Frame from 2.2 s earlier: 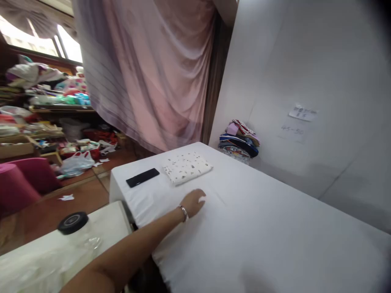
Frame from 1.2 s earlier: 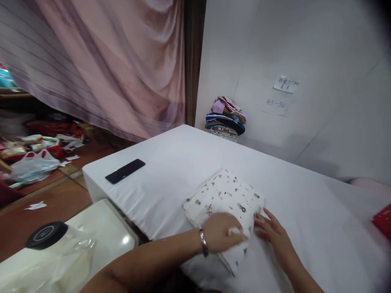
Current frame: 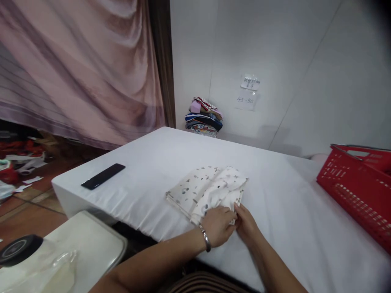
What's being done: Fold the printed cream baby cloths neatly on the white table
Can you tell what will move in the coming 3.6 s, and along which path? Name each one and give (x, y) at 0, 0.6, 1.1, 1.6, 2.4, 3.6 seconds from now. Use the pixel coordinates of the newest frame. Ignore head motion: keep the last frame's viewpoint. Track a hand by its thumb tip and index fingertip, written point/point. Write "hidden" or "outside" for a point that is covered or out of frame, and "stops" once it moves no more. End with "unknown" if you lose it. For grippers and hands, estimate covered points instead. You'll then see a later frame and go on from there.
printed cream baby cloth: (209, 192) (214, 194) (237, 202) (240, 212) (226, 204) (242, 207)
left hand: (235, 228)/(237, 226) (229, 209)/(231, 205) (222, 211)/(224, 213) (210, 159)/(203, 170) (210, 159)/(202, 171) (245, 162)/(246, 162)
right hand: (234, 203)/(228, 202) (239, 203)/(232, 196) (289, 198)/(283, 197) (299, 223)/(299, 218) (244, 188)/(240, 183) (255, 153)/(244, 153)

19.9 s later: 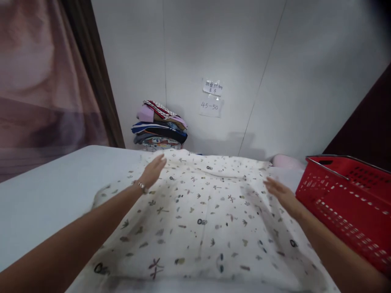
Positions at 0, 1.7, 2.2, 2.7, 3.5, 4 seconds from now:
printed cream baby cloth: (205, 220) hidden (191, 244) (191, 244) (192, 231) (171, 257)

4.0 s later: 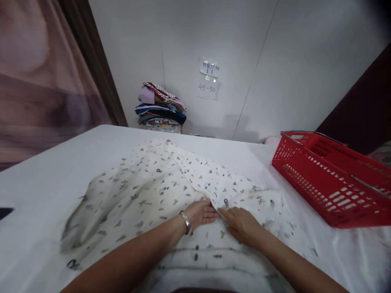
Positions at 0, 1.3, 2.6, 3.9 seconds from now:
printed cream baby cloth: (177, 199) (165, 193) (166, 196) (167, 203)
left hand: (214, 199)/(217, 206) (250, 233)/(246, 239) (243, 203)/(243, 206) (258, 239)/(256, 233)
right hand: (232, 229)/(217, 211) (270, 257)/(258, 246) (264, 248)/(252, 241) (269, 235)/(266, 233)

